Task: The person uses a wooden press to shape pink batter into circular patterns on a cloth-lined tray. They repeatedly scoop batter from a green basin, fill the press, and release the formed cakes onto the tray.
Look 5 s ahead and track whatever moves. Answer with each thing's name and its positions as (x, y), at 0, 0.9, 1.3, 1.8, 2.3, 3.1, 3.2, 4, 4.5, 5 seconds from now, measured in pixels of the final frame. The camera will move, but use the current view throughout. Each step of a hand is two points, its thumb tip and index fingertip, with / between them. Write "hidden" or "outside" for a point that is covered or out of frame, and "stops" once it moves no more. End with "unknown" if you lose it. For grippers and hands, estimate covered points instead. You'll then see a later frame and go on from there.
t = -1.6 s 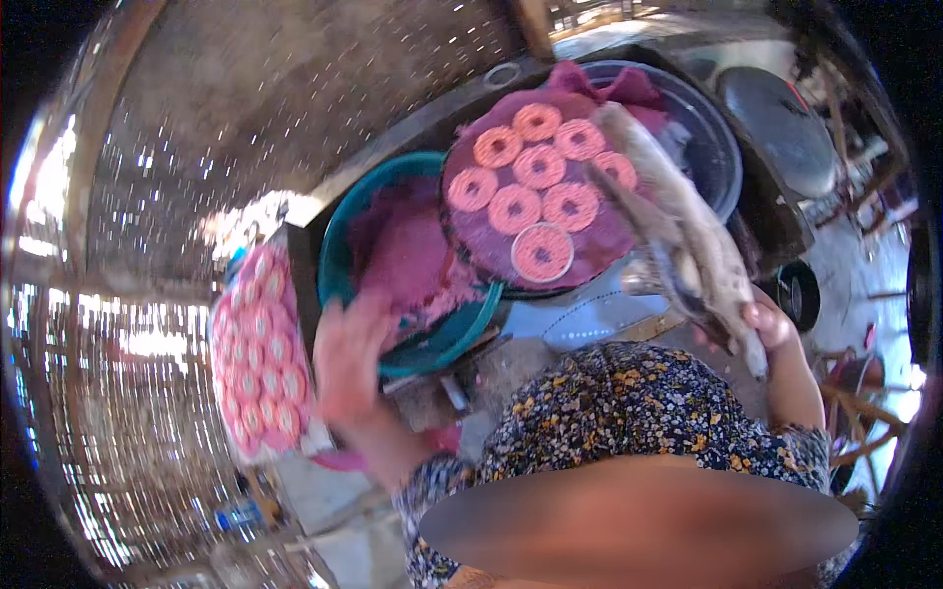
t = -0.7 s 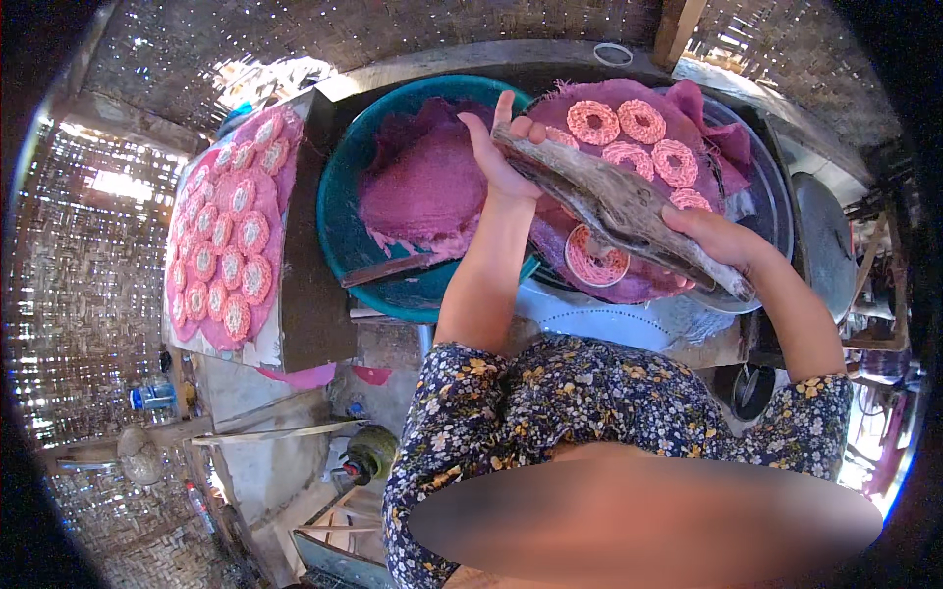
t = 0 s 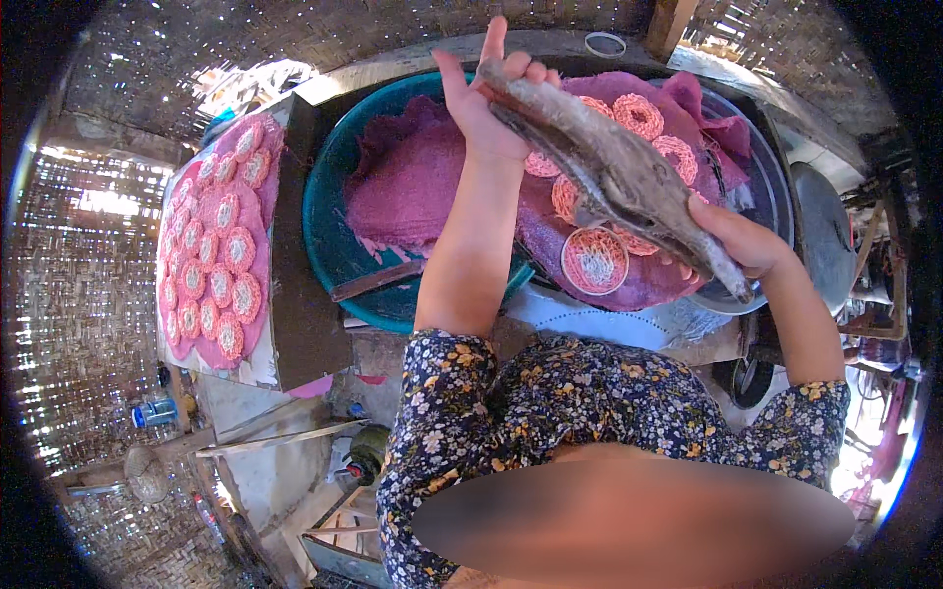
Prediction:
wooden press handle with white plunger: (619, 162) (612, 154) (583, 100) (580, 118) (602, 75) (608, 85) (612, 81) (659, 135) (663, 123) (660, 127)
wooden press base with metal cylinder: (601, 191) (602, 177) (573, 125) (569, 140) (588, 95) (600, 103) (601, 100) (647, 154) (648, 142) (644, 144)
left hand: (425, 59)/(501, 22) (446, 72)/(496, 51) (412, 35)/outside (415, 64)/(462, 36) outside (464, 20)/(512, 2) (454, 3)/outside (531, 32)/(587, 36) (611, 71)/(629, 87) (616, 121)/(624, 135)
right hand: (690, 195)/(659, 227) (665, 175)/(656, 188) (643, 110)/(622, 136) (624, 123)/(622, 155) (662, 99)/(651, 143) (657, 110)/(658, 98) (666, 102)/(653, 117) (709, 162)/(704, 193) (718, 157)/(703, 180) (709, 163)/(688, 184)

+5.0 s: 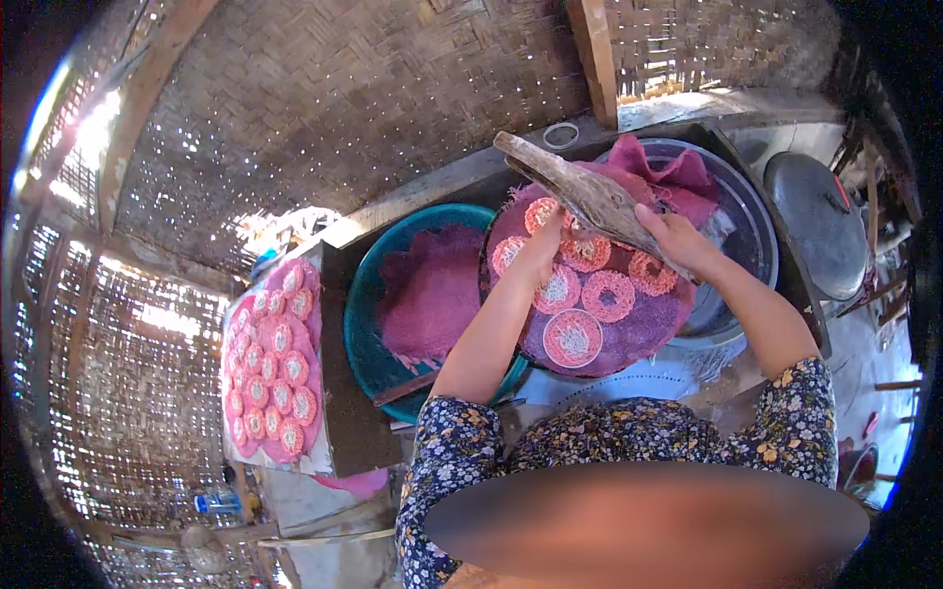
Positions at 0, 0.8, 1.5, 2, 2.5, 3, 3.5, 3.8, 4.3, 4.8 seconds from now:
wooden press handle with white plunger: (597, 196) (625, 178) (627, 162) (740, 221) (844, 294) (707, 239) (328, 428) (356, 425) (354, 441) (370, 425)
wooden press base with metal cylinder: (588, 216) (610, 196) (605, 175) (634, 93) (548, 297) (451, 327) (342, 499) (339, 501) (318, 505) (321, 491)
wooden-handled spatula: hidden hidden hidden hidden hidden hidden (722, 283) (722, 278) (730, 275) (755, 206)
left hand: (565, 205)/(582, 212) (592, 278)/(568, 229) (610, 220)/(590, 170) (672, 217)/(669, 184) (569, 311)/(549, 275) (462, 358)/(479, 279) (323, 513)/(301, 463) (315, 508)/(315, 479) (313, 508)/(308, 486) (318, 495)/(314, 468)
right hand: (641, 208)/(645, 233) (669, 198)/(661, 220) (679, 204)/(656, 228) (728, 192)/(752, 141) (861, 236)/(862, 184) (794, 272)/(794, 199) (691, 319)/(691, 321) (672, 314)/(682, 317) (739, 294)/(742, 295) (742, 224)/(742, 220)

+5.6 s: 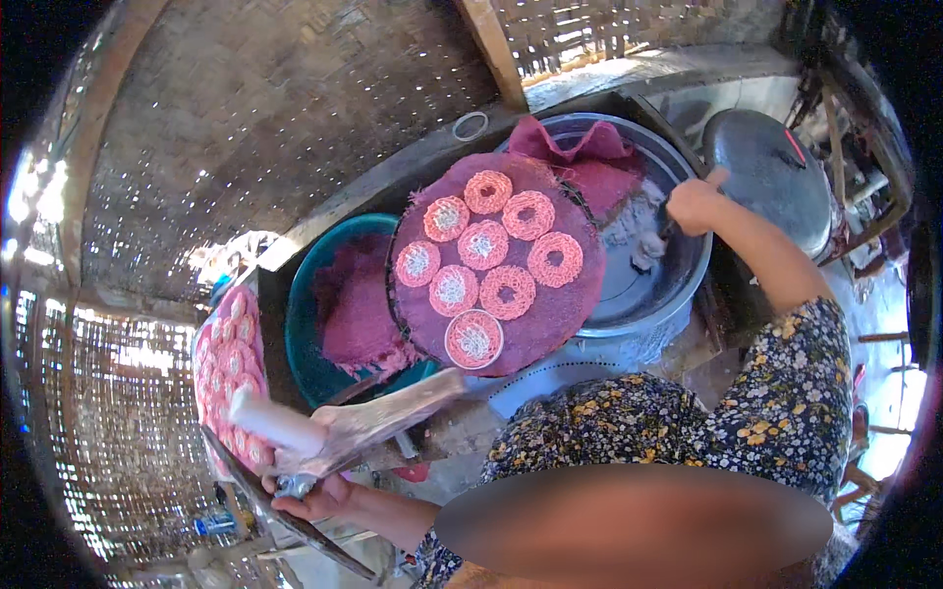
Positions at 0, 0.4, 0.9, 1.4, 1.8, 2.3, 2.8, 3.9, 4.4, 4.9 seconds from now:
wooden press handle with white plunger: (361, 427) (428, 424) (457, 390) (461, 386) (453, 369) (472, 374) (445, 367) (467, 355) (464, 350) (549, 253)
wooden press base with metal cylinder: (280, 501) (338, 431) (423, 364) (415, 340) (398, 322) (432, 314) (373, 321) (420, 298) (403, 296) (480, 212)
wooden-handled spatula: (693, 203) (679, 221) (546, 246) (439, 244) (449, 246) (534, 232) (497, 264) (515, 214) (529, 214) (629, 257)
left hand: (274, 510)/(257, 474) (360, 432)/(325, 397) (443, 364)/(410, 318) (427, 332)/(396, 300) (403, 307)/(394, 285) (440, 303)/(434, 272) (360, 293)/(370, 262) (426, 280)/(422, 258) (413, 276)/(402, 247) (442, 191)/(467, 173)
right hand: (693, 222)/(693, 220) (695, 238)/(684, 226) (561, 250)/(551, 257) (430, 326)/(420, 318) (486, 252)/(475, 245) (499, 307)/(495, 299) (515, 278)/(516, 256) (525, 239)/(528, 230) (549, 237)/(561, 223) (604, 257)/(615, 250)

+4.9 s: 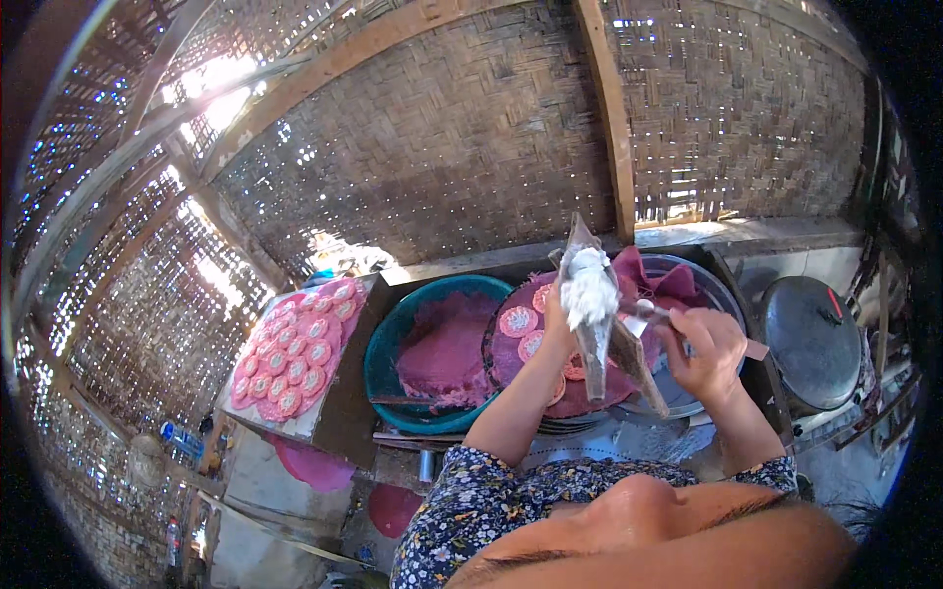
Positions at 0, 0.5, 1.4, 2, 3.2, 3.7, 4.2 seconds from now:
wooden press handle with white plunger: (626, 350) (622, 364) (648, 308) (587, 264) (587, 278) (581, 277) (607, 243)
wooden press base with metal cylinder: (588, 302) (587, 303) (543, 345) (567, 316) (576, 309) (569, 304) (581, 282)
left hand: (567, 276)/(589, 270) (568, 279)/(590, 278) (570, 362)/(570, 309) (594, 334)/(589, 290) (494, 243)/(526, 226) (495, 232)/(525, 216) (488, 182)/(534, 154)
right hand: (669, 328)/(678, 316) (662, 347)/(674, 336) (661, 331)/(637, 269) (596, 365)/(596, 282) (637, 291)/(631, 312) (626, 297)/(626, 311) (687, 284)/(651, 308)

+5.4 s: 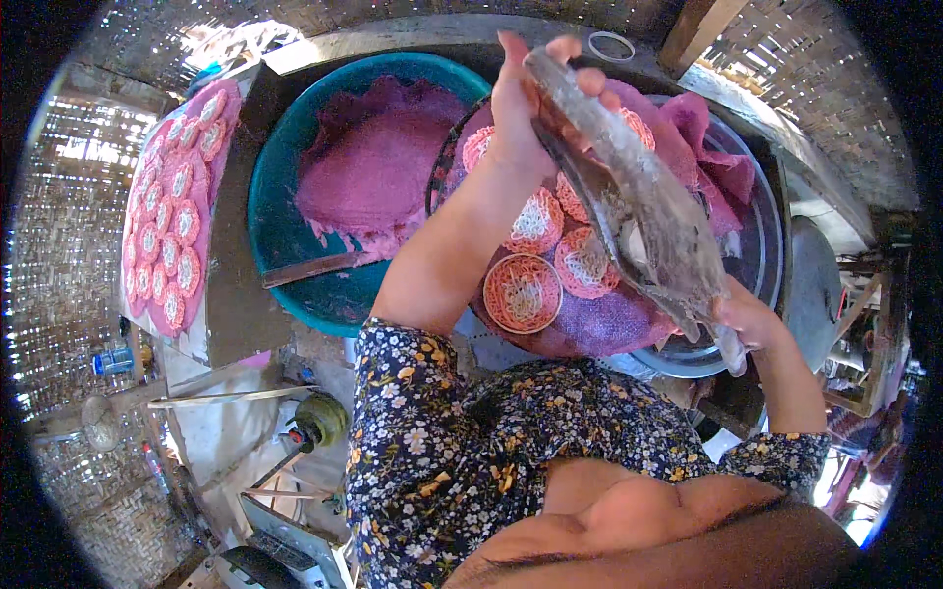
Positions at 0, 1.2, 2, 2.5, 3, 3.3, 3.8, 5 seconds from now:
wooden press handle with white plunger: (653, 206) (746, 202) (859, 319) (834, 332) (790, 306) (839, 294) (695, 218) (737, 172)
wooden press base with metal cylinder: (616, 243) (718, 236) (831, 291) (811, 313) (749, 309) (783, 320) (670, 251) (716, 201)
round pink cloth with nine cakes: (560, 228) (560, 228) (566, 185) (547, 184) (591, 223) stops
round black perforated tray: (556, 228) (556, 228) (580, 198) (548, 191) (594, 227) stops
left hand: (491, 32)/(574, 46) (590, 22)/(659, 48) (527, 312)/(512, 283) (415, 229)/(413, 180) (463, 36)/(508, 17) outside (487, 52)/(560, 45) (544, 16)/(614, 15)
right hand: (726, 309)/(678, 277) (767, 286)/(719, 276) (815, 372)/(784, 284) (790, 384)/(761, 300) (768, 383)/(708, 315) (785, 287)/(703, 271) (726, 245)/(685, 280) (755, 207)/(723, 248)

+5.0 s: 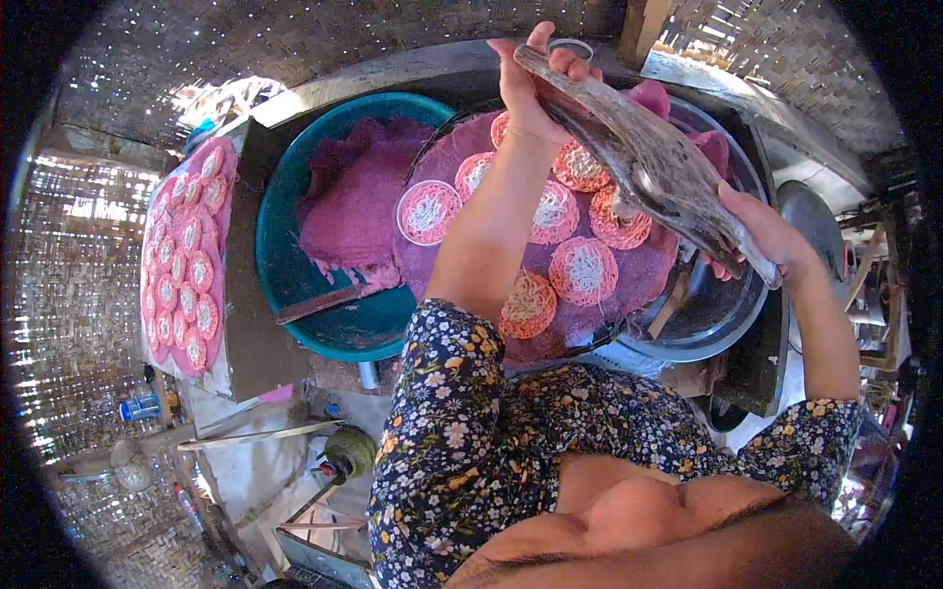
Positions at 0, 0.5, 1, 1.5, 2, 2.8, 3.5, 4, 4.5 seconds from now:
wooden press handle with white plunger: (656, 150) (657, 142) (813, 302) (774, 331) (590, 349) (591, 352) (591, 352) hidden hidden
wooden press base with metal cylinder: (634, 184) (642, 172) (770, 309) (743, 349) (575, 365) (603, 342) (603, 342) hidden hidden
round pink cloth with nine cakes: (542, 233) (542, 233) (542, 233) (542, 233) (542, 233) (552, 195) (578, 206) (250, 288) (122, 244)
white ring mold: (429, 212) (429, 212) (430, 203) (397, 176) (484, 301) hidden hidden hidden hidden
left hand: (484, 43)/(546, 26) (464, 18)/outside (441, 234)/(402, 145) (412, 207)/(358, 139) (480, 313)/(475, 272) (407, 198)/(390, 190) (440, 196)/(447, 166) (228, 195)/(227, 148) (127, 254)/(124, 231)
right hand: (721, 182)/(699, 230) (722, 219)/(686, 219) (779, 387)/(748, 328) (745, 420)/(729, 362) (630, 380)/(635, 328) (635, 153)/(639, 137) (651, 127)/(648, 108) (569, 26)/outside (210, 84)/(200, 71)

